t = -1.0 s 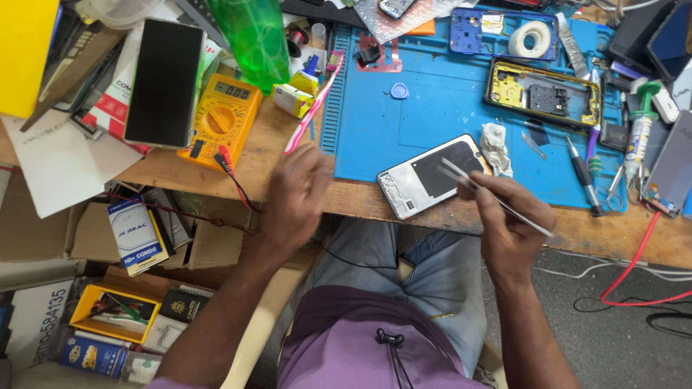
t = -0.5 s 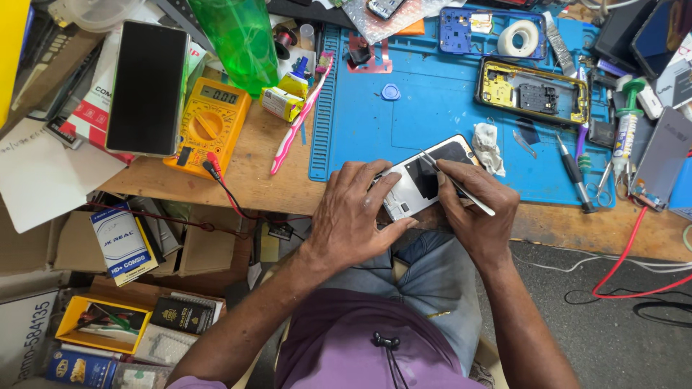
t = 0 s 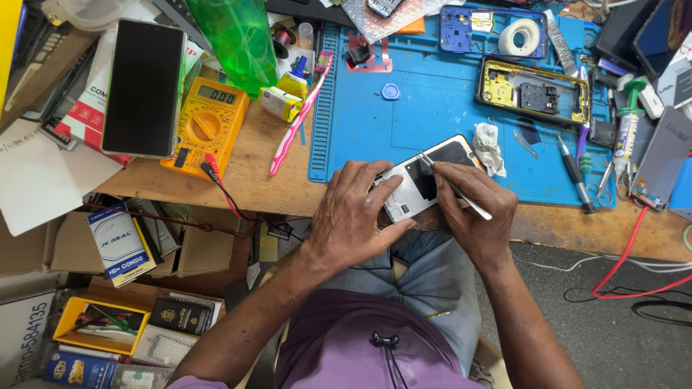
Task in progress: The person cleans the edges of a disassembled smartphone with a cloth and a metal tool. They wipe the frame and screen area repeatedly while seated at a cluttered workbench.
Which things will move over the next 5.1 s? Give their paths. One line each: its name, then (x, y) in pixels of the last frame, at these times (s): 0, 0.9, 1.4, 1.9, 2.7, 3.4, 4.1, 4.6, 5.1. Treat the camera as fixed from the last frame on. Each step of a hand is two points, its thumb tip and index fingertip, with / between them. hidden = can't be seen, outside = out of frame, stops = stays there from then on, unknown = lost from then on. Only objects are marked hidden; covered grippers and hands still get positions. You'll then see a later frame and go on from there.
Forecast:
metal tweezers: (456, 187) (450, 194) (452, 185) (439, 193) (501, 153) (504, 163) (505, 167) stops
right hand: (440, 178)/(439, 163) (438, 175)/(435, 161) (448, 164)/(447, 152) (437, 174)/(434, 160) (476, 142)/(476, 131) (487, 149)/(483, 140) (487, 154)/(483, 144) stops

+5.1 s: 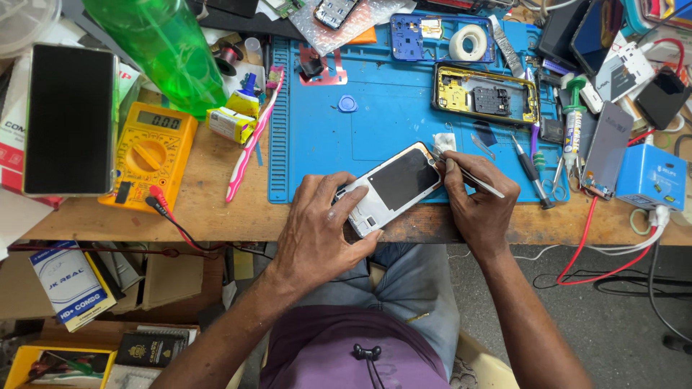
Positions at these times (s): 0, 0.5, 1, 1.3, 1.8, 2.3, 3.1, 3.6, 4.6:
white and black smartphone screen assembly: (389, 189) (389, 188) (390, 189) (390, 189) (390, 188) (388, 188) (384, 170) (385, 169) (376, 170)
metal tweezers: (469, 176) (478, 174) (469, 176) (466, 176) (464, 176) (459, 172) (458, 170) (473, 155) (482, 142)
crumpled white cloth: (444, 145) (444, 145) (444, 145) (444, 145) (444, 145) (444, 145) (444, 145) (444, 145) (444, 160)
left hand: (375, 236)/(361, 190) (373, 235)/(363, 190) (376, 236)/(363, 191) (375, 238)/(366, 193) (375, 239)/(365, 195) (372, 238)/(363, 194) (357, 206)/(356, 152) (357, 209)/(359, 148) (421, 139)/(418, 123)
right hand: (449, 164)/(447, 152) (454, 160)/(452, 150) (447, 162)/(447, 151) (445, 163)/(445, 149) (442, 162)/(444, 147) (439, 161)/(440, 146) (440, 154)/(442, 139) (449, 142)/(443, 130) (472, 135)/(461, 127)

